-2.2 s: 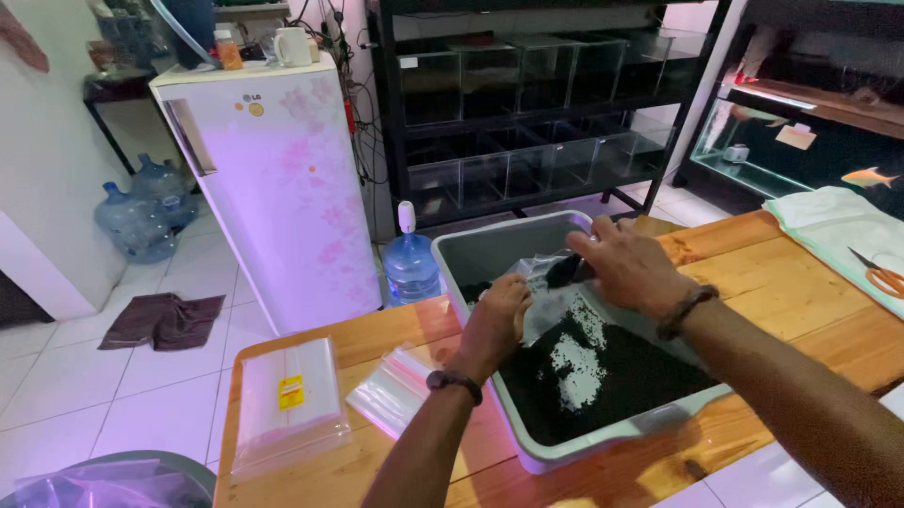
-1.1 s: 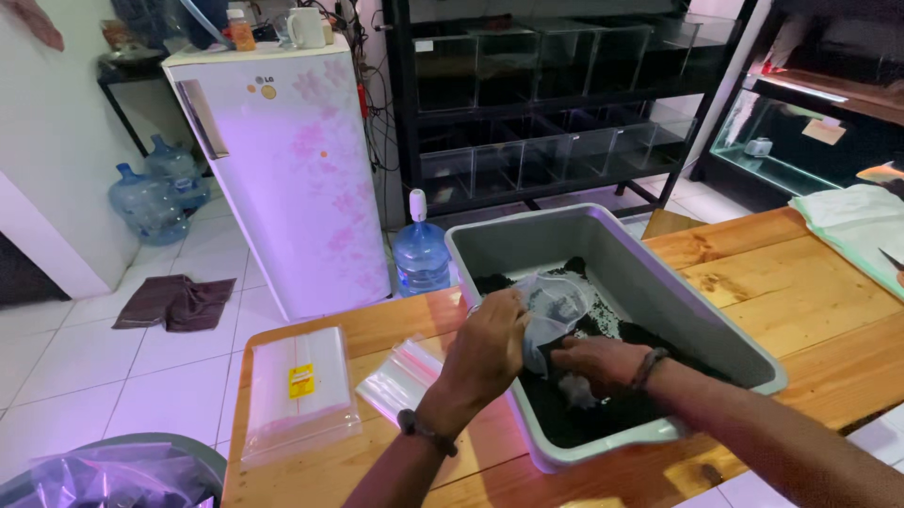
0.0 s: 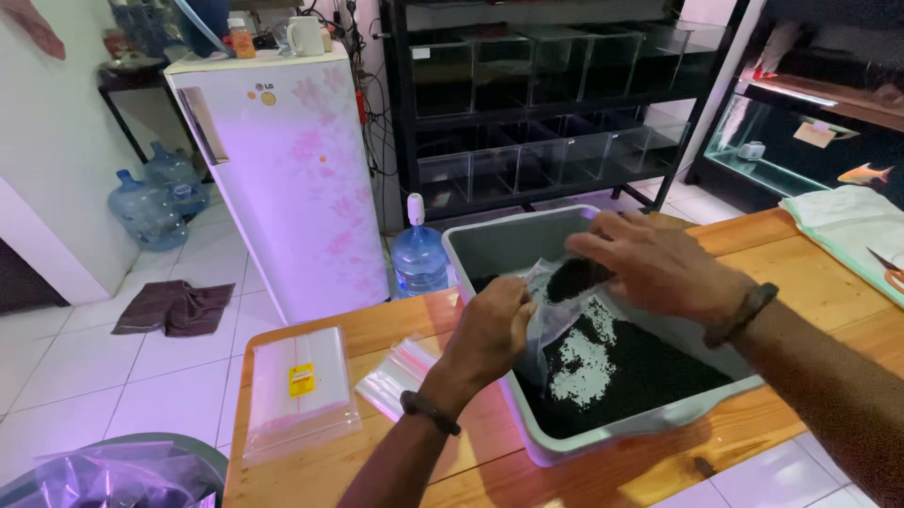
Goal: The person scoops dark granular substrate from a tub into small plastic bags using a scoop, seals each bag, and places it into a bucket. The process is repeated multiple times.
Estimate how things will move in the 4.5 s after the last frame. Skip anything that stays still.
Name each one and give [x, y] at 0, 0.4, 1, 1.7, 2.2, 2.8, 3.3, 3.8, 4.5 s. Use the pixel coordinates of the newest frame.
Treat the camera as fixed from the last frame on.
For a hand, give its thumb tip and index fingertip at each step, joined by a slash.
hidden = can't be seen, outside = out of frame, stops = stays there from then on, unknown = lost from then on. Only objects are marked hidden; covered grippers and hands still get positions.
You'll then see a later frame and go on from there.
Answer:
clear plastic scoop cup: [582, 274] [603, 255] [565, 374] [610, 334] [599, 271] [612, 298] [558, 392] [589, 377] [573, 279]
clear zip bag with dark substrate: [547, 319] [545, 316] [546, 322] [553, 327] [552, 334] [549, 329] [549, 331] [550, 330] [551, 338]
right hand: [613, 279]/[572, 249] [647, 265]/[620, 225] [568, 353]/[552, 341] [633, 361]/[600, 323] [629, 282]/[585, 245] [645, 305]/[620, 279] [557, 399]/[525, 381] [613, 391]/[582, 371] [601, 263]/[560, 258]

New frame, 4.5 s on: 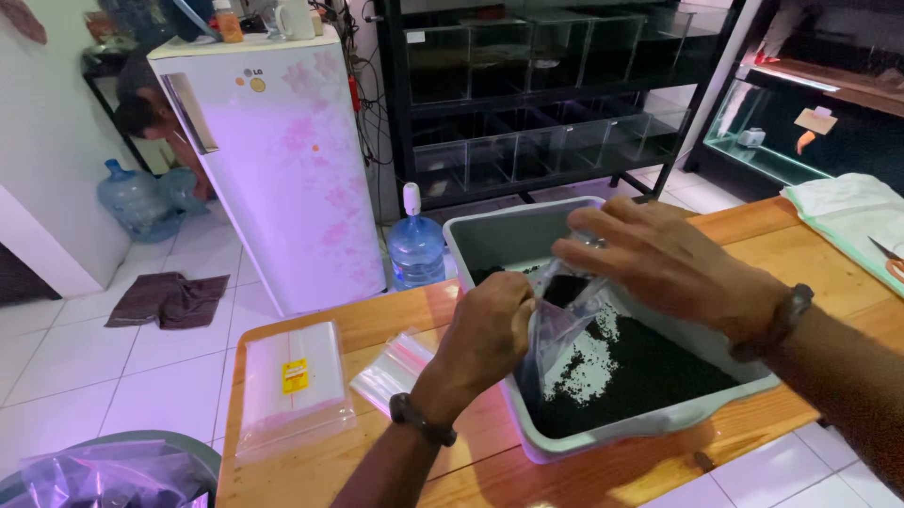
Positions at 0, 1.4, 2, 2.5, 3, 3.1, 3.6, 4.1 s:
clear plastic scoop cup: [573, 274] [582, 369] [633, 252] [589, 246] [571, 302] [571, 314] [569, 380] [647, 286]
clear zip bag with dark substrate: [551, 334] [546, 326] [551, 327] [551, 330] [548, 315] [547, 314] [548, 318] [547, 327]
left hand: [531, 301]/[526, 314] [535, 294]/[532, 307] [531, 300]/[519, 314] [526, 299]/[519, 313] [533, 283]/[533, 282] [529, 281]/[531, 282] [527, 280]/[533, 280] [527, 295]/[516, 307]
right hand: [602, 257]/[561, 252] [575, 360]/[600, 361] [657, 275]/[632, 221] [627, 238]/[594, 217] [590, 323]/[575, 317] [564, 337]/[552, 332] [569, 389]/[567, 389] [662, 325]/[625, 270]

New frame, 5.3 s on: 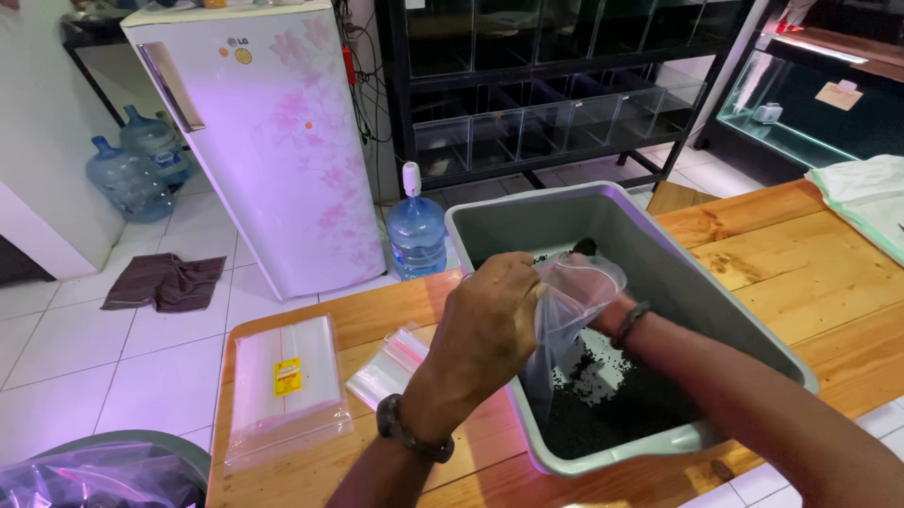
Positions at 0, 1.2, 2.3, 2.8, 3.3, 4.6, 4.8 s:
clear plastic scoop cup: hidden [654, 267] [601, 303] [569, 383] [611, 374] [614, 301] [583, 360]
clear zip bag with dark substrate: [559, 322] [562, 341] [547, 314] [550, 321] [554, 325] [553, 331] [552, 334]
left hand: [544, 283]/[550, 285] [546, 297]/[532, 313] [528, 267]/[533, 272] [527, 267]/[530, 275] [532, 279]/[537, 286] [527, 288]/[534, 295] [530, 288]/[536, 294]
right hand: [566, 299]/[554, 275] [677, 301]/[652, 248] [630, 298]/[605, 282] [579, 377]/[545, 376] [637, 405]/[598, 361] [652, 299]/[617, 281] [616, 340]/[577, 336]

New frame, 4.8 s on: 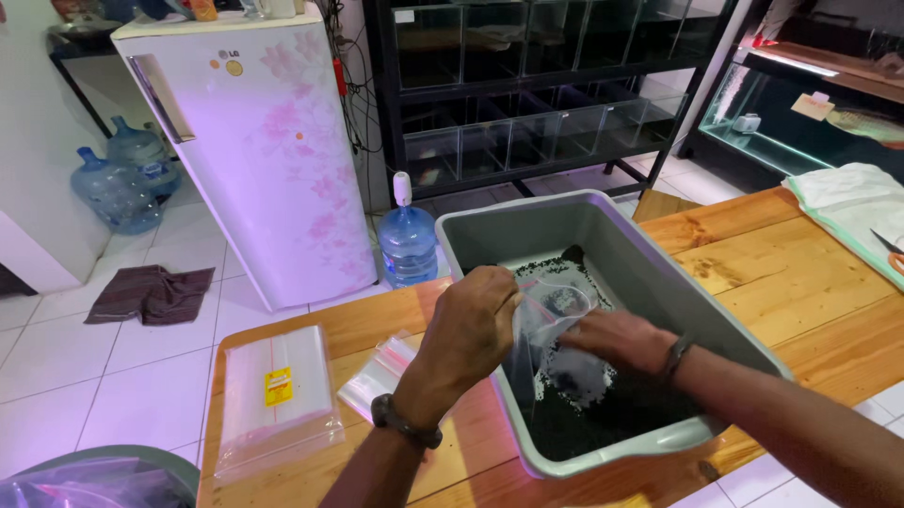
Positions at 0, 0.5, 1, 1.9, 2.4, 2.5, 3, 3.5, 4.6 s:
clear plastic scoop cup: [572, 364] [570, 399] [631, 304] [610, 273] [562, 369] [560, 384] [574, 418] [638, 327] [597, 356]
left hand: [518, 292]/[524, 297] [512, 294]/[500, 313] [518, 294]/[506, 315] [514, 295]/[504, 311] [522, 288]/[529, 294] [523, 291]/[530, 294] [534, 297]/[541, 305] [531, 302]/[519, 321] [528, 297]/[529, 306]
right hand: [604, 344]/[566, 340] [593, 411]/[559, 396] [654, 343]/[613, 286] [653, 277]/[622, 260] [563, 332]/[550, 321] [565, 352]/[556, 348] [599, 427]/[565, 410] [663, 367]/[621, 306] [648, 347]/[611, 326]

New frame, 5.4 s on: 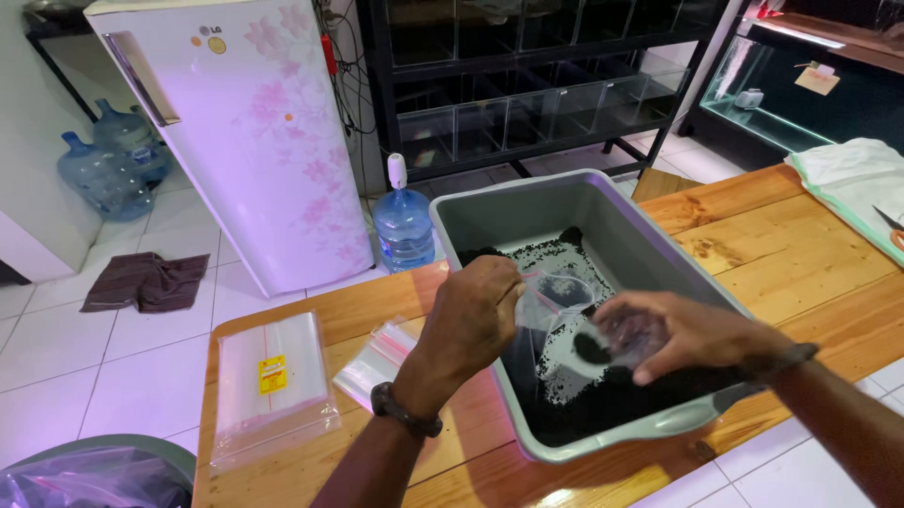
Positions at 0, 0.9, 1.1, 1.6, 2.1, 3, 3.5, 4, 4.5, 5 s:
clear plastic scoop cup: [619, 339] [649, 255] [649, 320] [626, 335] [601, 352] stops
clear zip bag with dark substrate: [541, 327] [536, 328] [537, 329] [535, 337] [536, 328] [568, 314] [576, 316] [525, 298] [363, 420] [358, 447]
left hand: [518, 285]/[513, 297] [513, 284]/[506, 300] [514, 286]/[505, 303] [539, 296]/[532, 281] [539, 275]/[557, 274] [559, 239]/[565, 247] [537, 240]/[546, 246] [439, 228]/[454, 234] [279, 371]/[297, 371] [336, 449]/[306, 402]
right hand: [636, 380]/[598, 329] [664, 287]/[661, 221] [662, 364]/[652, 290] [550, 329]/[547, 321] [555, 363]/[554, 360] [619, 309]/[619, 309] [659, 283]/[647, 292] [602, 222]/[597, 246] [433, 361]/[431, 360] [406, 403]/[403, 393]

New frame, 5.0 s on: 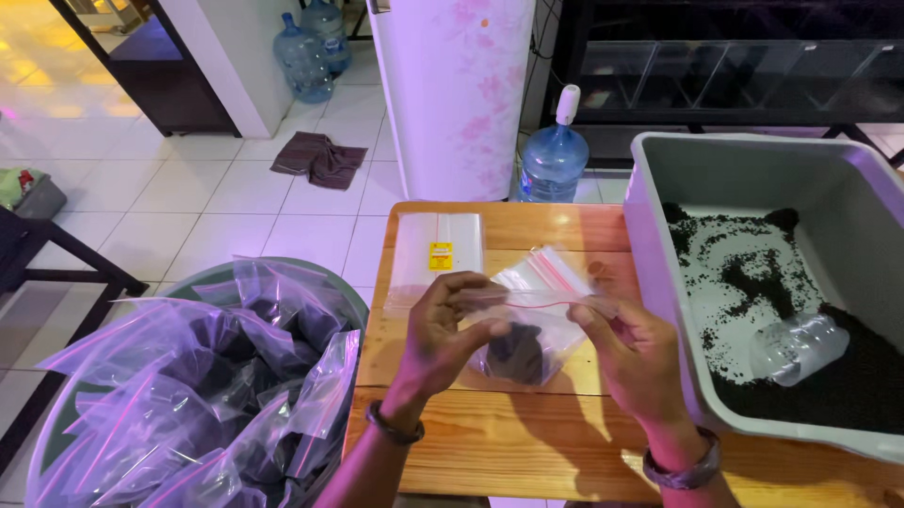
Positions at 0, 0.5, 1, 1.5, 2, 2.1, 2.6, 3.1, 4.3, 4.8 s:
clear zip bag with dark substrate: [523, 336] [518, 339] [521, 343] [516, 342] [523, 335] [525, 334] [523, 346] [433, 332] [308, 348] [307, 355]
left hand: [508, 328]/[486, 281] [514, 303]/[496, 279] [528, 307]/[508, 281] [471, 298]/[463, 277] [508, 302]/[495, 270] [505, 298]/[490, 266] [493, 328]/[494, 327] [397, 325]/[397, 314] [276, 357]/[278, 350] [280, 365]/[280, 353]
right hand: [576, 315]/[572, 306] [545, 312]/[544, 301] [534, 309]/[537, 309] [546, 315]/[549, 311] [601, 316]/[606, 299] [640, 301]/[643, 305] [573, 333]/[576, 358] [486, 296]/[492, 326] [326, 314]/[335, 320] [325, 333]/[332, 334]

